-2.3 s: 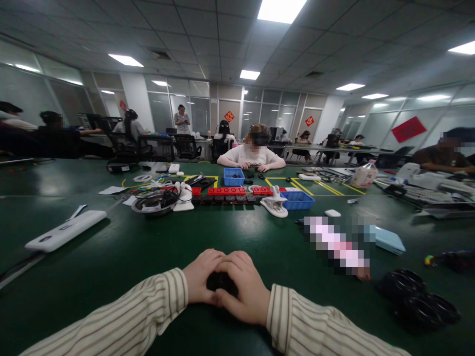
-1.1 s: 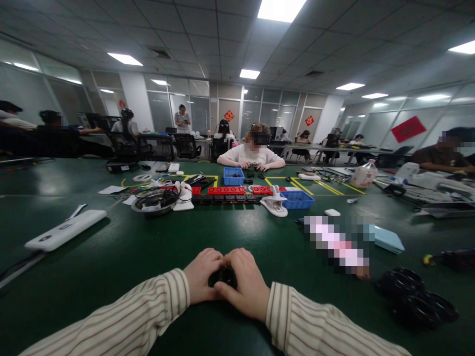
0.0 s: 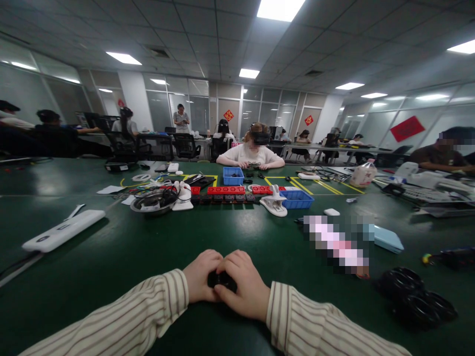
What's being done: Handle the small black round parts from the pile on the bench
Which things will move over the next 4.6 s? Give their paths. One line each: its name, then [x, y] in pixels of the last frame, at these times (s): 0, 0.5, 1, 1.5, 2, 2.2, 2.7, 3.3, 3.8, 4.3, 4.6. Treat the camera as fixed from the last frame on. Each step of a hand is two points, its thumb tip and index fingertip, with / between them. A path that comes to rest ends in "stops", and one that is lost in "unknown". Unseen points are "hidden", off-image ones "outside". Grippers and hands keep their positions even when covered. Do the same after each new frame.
left hand: [222, 299]/[223, 278] [224, 306]/[231, 270] [217, 303]/[224, 285] [226, 307]/[228, 271] [219, 299]/[220, 285] [218, 302]/[222, 289] [226, 305]/[226, 277] [222, 304]/[229, 279] [225, 309]/[225, 283] [224, 308]/[230, 281] [227, 307]/[222, 284]
right hand: [219, 289]/[218, 279] [217, 298]/[210, 278] [221, 291]/[216, 285] [214, 291]/[220, 272] [220, 291]/[219, 283] [227, 297]/[216, 294] [213, 287]/[222, 274] [224, 298]/[211, 288] [215, 285]/[223, 281] [221, 296]/[213, 287] [214, 289]/[223, 282]

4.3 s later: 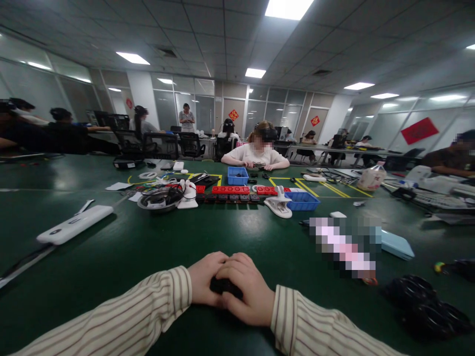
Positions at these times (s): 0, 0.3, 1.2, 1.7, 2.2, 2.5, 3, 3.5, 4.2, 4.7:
left hand: [228, 307]/[234, 281] [231, 306]/[226, 284] [228, 300]/[229, 278] [225, 307]/[230, 279] [229, 300]/[228, 277] [224, 298]/[225, 284] [227, 313]/[232, 267] [226, 302]/[226, 283] [229, 298]/[224, 279] [226, 296]/[228, 276]
right hand: [226, 295]/[217, 286] [219, 288]/[227, 281] [218, 287]/[229, 275] [230, 296]/[216, 286] [221, 282]/[226, 274] [230, 291]/[219, 292] [217, 291]/[225, 268] [222, 295]/[222, 282] [217, 293]/[226, 277] [223, 288]/[218, 277]

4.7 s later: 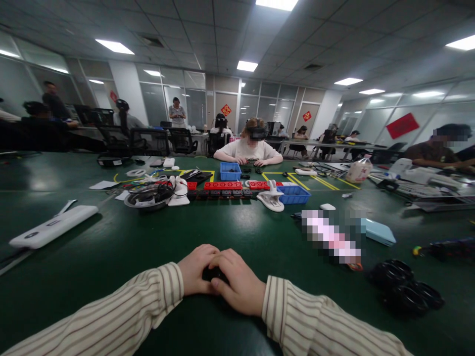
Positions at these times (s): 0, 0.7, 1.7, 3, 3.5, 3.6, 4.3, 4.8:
small black round cap: hidden hidden hidden [220, 273] [222, 270] [222, 273] [220, 273] [240, 242]
left hand: [219, 291]/[221, 271] [212, 284]/[215, 275] [213, 287]/[216, 278] [216, 296]/[228, 260] [218, 290]/[221, 268] [215, 289]/[221, 271] [217, 292]/[222, 272] [217, 281]/[218, 262]
right hand: [214, 283]/[210, 273] [217, 280]/[214, 274] [223, 281]/[211, 277] [222, 285]/[208, 268] [213, 283]/[216, 268] [216, 283]/[213, 270] [211, 284]/[215, 268] [238, 246]/[241, 240]

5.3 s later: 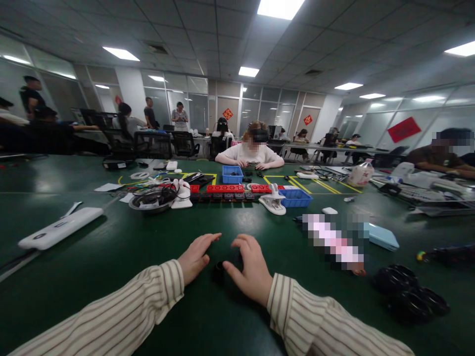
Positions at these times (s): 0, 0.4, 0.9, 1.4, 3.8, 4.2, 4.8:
black round plastic ring: [224, 271] [244, 315] outside [452, 334] stops
small black round cap: [244, 247] [246, 248] [246, 248] [246, 248] [466, 338] [457, 331] hidden
left hand: [209, 257]/[221, 236] [208, 246]/[218, 233] [213, 248]/[219, 235] [214, 249]/[218, 234] [218, 255]/[219, 236] stops
right hand: [228, 263]/[230, 248] [241, 318]/[236, 309] [446, 351]/[463, 353] [320, 271]/[317, 251] [451, 326]/[458, 320] unknown

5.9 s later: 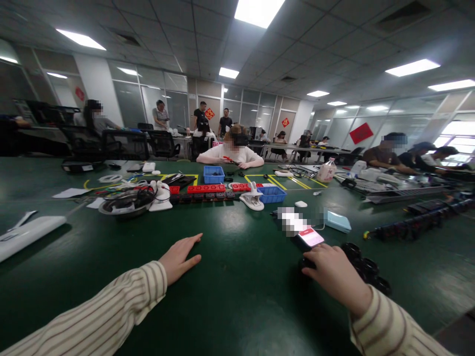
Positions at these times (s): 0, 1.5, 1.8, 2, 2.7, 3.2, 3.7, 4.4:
black round threaded fitting: [310, 264] [194, 251] [202, 250] [202, 252] [202, 254] [196, 259] [201, 254] [203, 257]
left hand: [200, 252]/[202, 235] [203, 268]/[208, 250] [204, 267]/[203, 249] [203, 265]/[204, 251] [204, 269]/[205, 251] [202, 272]/[207, 254] [203, 271]/[206, 255] [205, 283]/[209, 243]
right hand: [307, 268]/[305, 263] [202, 258]/[195, 258] [190, 256]/[202, 244] [196, 255]/[200, 246] [193, 259]/[204, 247] [204, 266]/[190, 261] [197, 258]/[205, 248] [202, 248]/[206, 234]

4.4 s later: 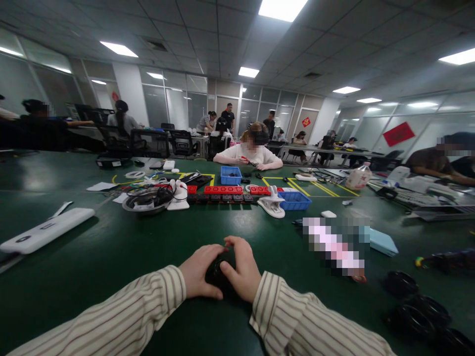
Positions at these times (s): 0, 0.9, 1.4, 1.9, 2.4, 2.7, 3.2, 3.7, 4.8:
black round threaded fitting: [220, 270] [218, 274] [218, 269] [217, 276] [218, 268] [208, 270] [219, 269] [215, 275] [219, 268]
left hand: [220, 300]/[227, 252] [220, 295]/[228, 258] [219, 286]/[223, 267] [220, 296]/[227, 258] [219, 283]/[221, 259] [218, 284]/[221, 271] [223, 295]/[221, 266] [220, 295]/[226, 265] [223, 291]/[224, 255]
right hand: [220, 261]/[224, 243] [214, 284]/[212, 264] [213, 274]/[220, 265] [208, 293]/[209, 263] [215, 271]/[220, 262] [221, 284]/[211, 283] [212, 272]/[223, 262] [215, 281]/[209, 273] [211, 277]/[218, 255]

